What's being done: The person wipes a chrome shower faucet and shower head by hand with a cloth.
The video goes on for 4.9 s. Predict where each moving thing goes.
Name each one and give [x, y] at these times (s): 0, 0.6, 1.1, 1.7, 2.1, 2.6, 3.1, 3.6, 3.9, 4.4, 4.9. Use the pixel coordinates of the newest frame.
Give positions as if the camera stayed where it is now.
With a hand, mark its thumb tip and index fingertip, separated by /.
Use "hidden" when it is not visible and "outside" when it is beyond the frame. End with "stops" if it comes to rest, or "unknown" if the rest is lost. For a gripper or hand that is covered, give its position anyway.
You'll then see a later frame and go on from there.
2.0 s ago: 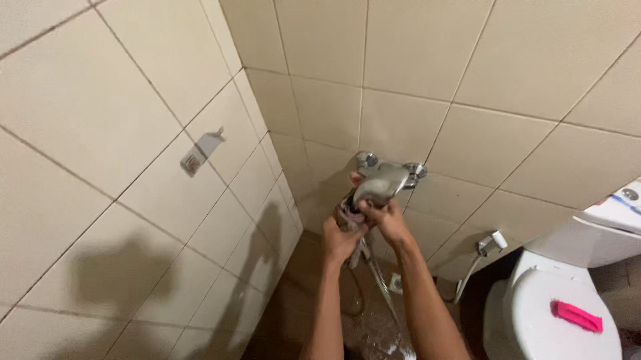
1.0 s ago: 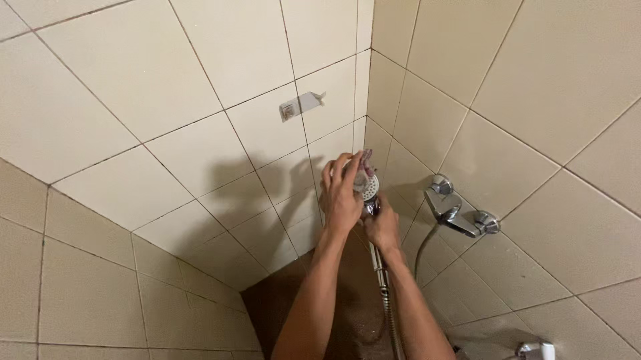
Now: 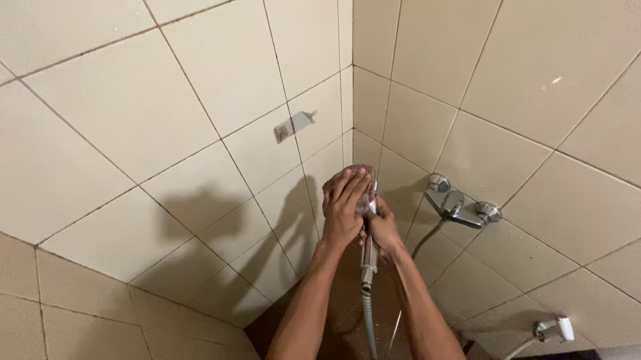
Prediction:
chrome handheld shower head: [370, 208] [373, 203] [371, 210] [376, 212] [373, 212] [373, 215] [386, 224] [382, 194] [385, 191] [380, 190] [388, 227]
grayish-purple cloth: [351, 184] [349, 209] [345, 204] [343, 209] [346, 204] [352, 201] [362, 201] [380, 222] [382, 213] [380, 215] [374, 208]
left hand: [352, 203]/[366, 177] [351, 215]/[355, 195] [356, 224]/[372, 200] [336, 199]/[329, 178] [351, 198]/[344, 176] [355, 214]/[361, 189] [383, 224]/[385, 197] [404, 249]/[403, 221] [397, 235]/[395, 206] [393, 232]/[390, 207] [383, 212]/[390, 200]
right hand: [365, 206]/[362, 198] [369, 211]/[367, 205] [373, 218]/[372, 201] [372, 220]/[372, 207] [381, 222]/[376, 230] [372, 223]/[373, 221] [391, 229]/[383, 219] [439, 213]/[395, 204] [440, 221]/[395, 214] [433, 218]/[390, 212] [384, 246]/[398, 228]

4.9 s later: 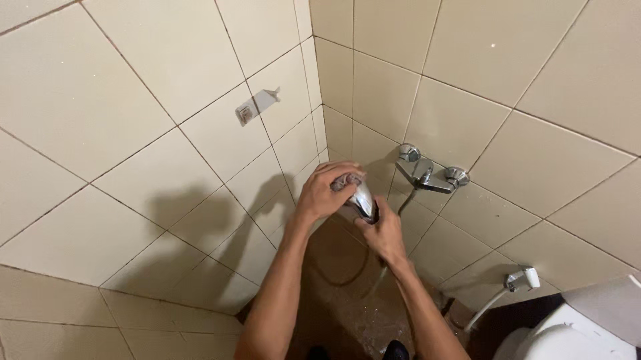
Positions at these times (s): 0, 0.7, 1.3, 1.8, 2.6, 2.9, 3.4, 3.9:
chrome handheld shower head: [363, 201] [383, 194] [416, 173] [405, 172] [397, 187] [425, 223] [440, 226] [414, 221]
grayish-purple cloth: [346, 183] [361, 206] [394, 196] [376, 203] [375, 219] [405, 234] [424, 222] [375, 196]
left hand: [354, 186]/[361, 173] [351, 170]/[366, 169] [409, 205]/[391, 176] [370, 220]/[375, 185] [383, 238]/[384, 215] [403, 252]/[407, 227] [411, 228]/[428, 205] [380, 196]/[383, 181]
right hand: [360, 220]/[372, 201] [389, 213]/[392, 197] [406, 193]/[400, 188] [406, 196]/[392, 192] [405, 219]/[434, 185] [433, 229]/[419, 209] [442, 238]/[446, 214] [422, 239]/[435, 224]

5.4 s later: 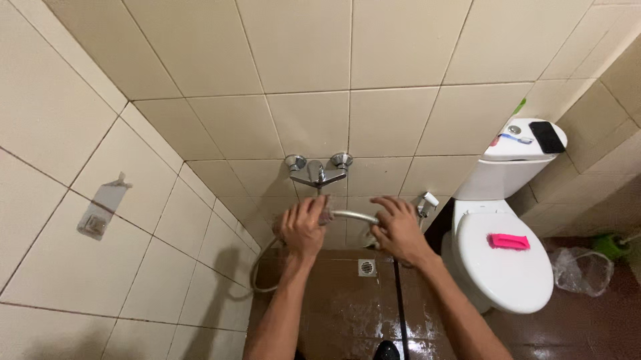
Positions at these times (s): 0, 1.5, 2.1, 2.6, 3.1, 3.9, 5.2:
chrome handheld shower head: [386, 248] [351, 258] [351, 219] [344, 212] [334, 213] [332, 213] [328, 213]
grayish-purple cloth: [319, 215] [301, 210] [302, 217] [304, 210] [307, 220] [306, 217] [301, 216]
left hand: [320, 209]/[320, 195] [299, 218]/[297, 194] [305, 219]/[308, 201] [305, 214]/[303, 194] [298, 241]/[307, 200] [320, 224]/[315, 195] [297, 228]/[299, 206]
right hand: [373, 229]/[377, 228] [339, 233]/[339, 213] [351, 225]/[354, 222] [347, 226]/[346, 203] [342, 224]/[341, 205] [326, 224]/[332, 196] [338, 231]/[335, 204]

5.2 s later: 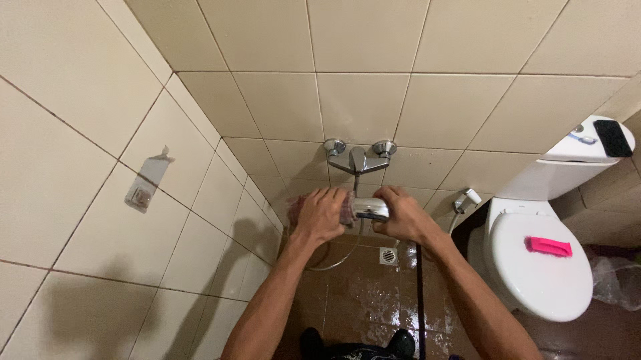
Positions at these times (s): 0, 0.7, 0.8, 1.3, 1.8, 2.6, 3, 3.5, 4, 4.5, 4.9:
chrome handheld shower head: [371, 209] [376, 208] [376, 204] [376, 214] [375, 209] [376, 215] [379, 210] [389, 201] [377, 185] [357, 207] [356, 205]
grayish-purple cloth: [340, 210] [356, 211] [357, 209] [362, 221] [366, 245] [335, 224] [363, 221] [347, 226] [353, 244] [344, 232] [340, 233]
left hand: [336, 222]/[340, 200] [354, 220]/[354, 190] [360, 218]/[356, 186] [371, 233]/[371, 176] [378, 199]/[362, 194] [334, 207]/[344, 184] [377, 230]/[366, 195] [354, 232]/[342, 200] [359, 237]/[353, 210] [325, 190]/[343, 188] [329, 193]/[341, 194]
right hand: [381, 229]/[379, 201] [382, 189]/[371, 189] [389, 186]/[376, 182] [388, 191]/[358, 192] [391, 198]/[364, 207] [387, 192]/[375, 194] [393, 194]/[380, 189] [415, 178]/[396, 179] [402, 185]/[369, 190] [374, 198]/[368, 218] [368, 200]/[376, 222]

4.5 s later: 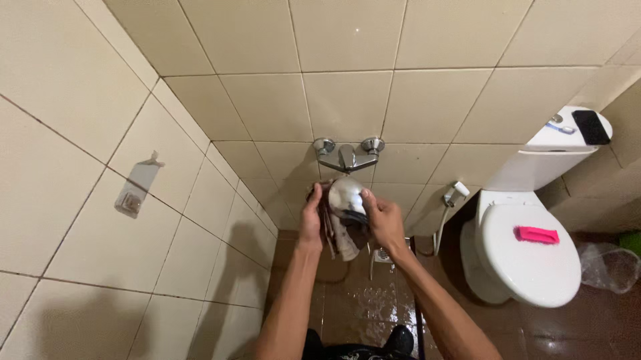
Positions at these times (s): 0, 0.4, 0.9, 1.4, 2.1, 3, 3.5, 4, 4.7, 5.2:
chrome handheld shower head: [350, 201] [349, 199] [359, 186] [352, 202] [353, 200] [372, 190] [370, 180] [362, 189] [374, 190] [369, 213]
grayish-purple cloth: [338, 226] [333, 227] [323, 236] [325, 203] [332, 198] [348, 208] [345, 225] [347, 214] [316, 221] [320, 209]
left hand: [318, 185]/[335, 183] [322, 189]/[334, 189] [307, 202]/[314, 202] [310, 178]/[325, 168] [343, 210]/[344, 194] [354, 222]/[348, 188] [346, 229]/[349, 202] [366, 219]/[360, 199] [354, 227]/[350, 203] [328, 216]/[330, 196]
right hand: [365, 191]/[361, 212] [360, 194]/[369, 215] [376, 176]/[372, 204] [348, 226]/[351, 199] [347, 215]/[351, 200] [369, 214]/[357, 187] [363, 206]/[359, 181] [353, 217]/[349, 175] [382, 203]/[373, 194] [383, 220]/[386, 202]

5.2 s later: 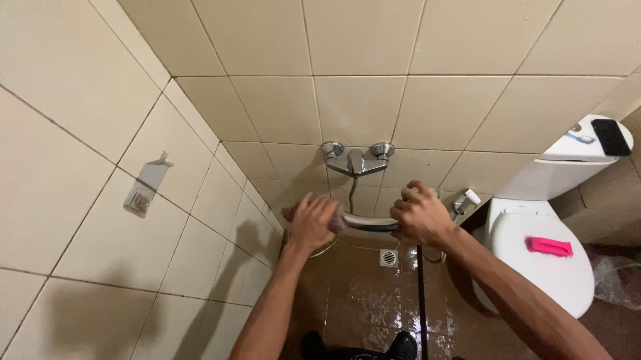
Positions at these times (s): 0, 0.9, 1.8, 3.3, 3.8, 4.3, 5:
chrome handheld shower head: [377, 224] [375, 195] [360, 176] [348, 146] [356, 149] stops
grayish-purple cloth: [325, 217] [286, 200] [368, 229] [310, 176] [314, 173] [339, 128] [344, 145]
left hand: [334, 225]/[337, 204] [293, 203]/[286, 194] [391, 224]/[385, 203] [323, 169]/[317, 145] [318, 150]/[294, 141] [356, 139]/[342, 119] [342, 146]/[339, 133]
right hand: [390, 231]/[395, 213] [397, 206]/[401, 194] [389, 197]/[355, 191] [374, 163]/[375, 146] [382, 163]/[383, 145] [372, 150]/[379, 132] [352, 147]/[348, 130]

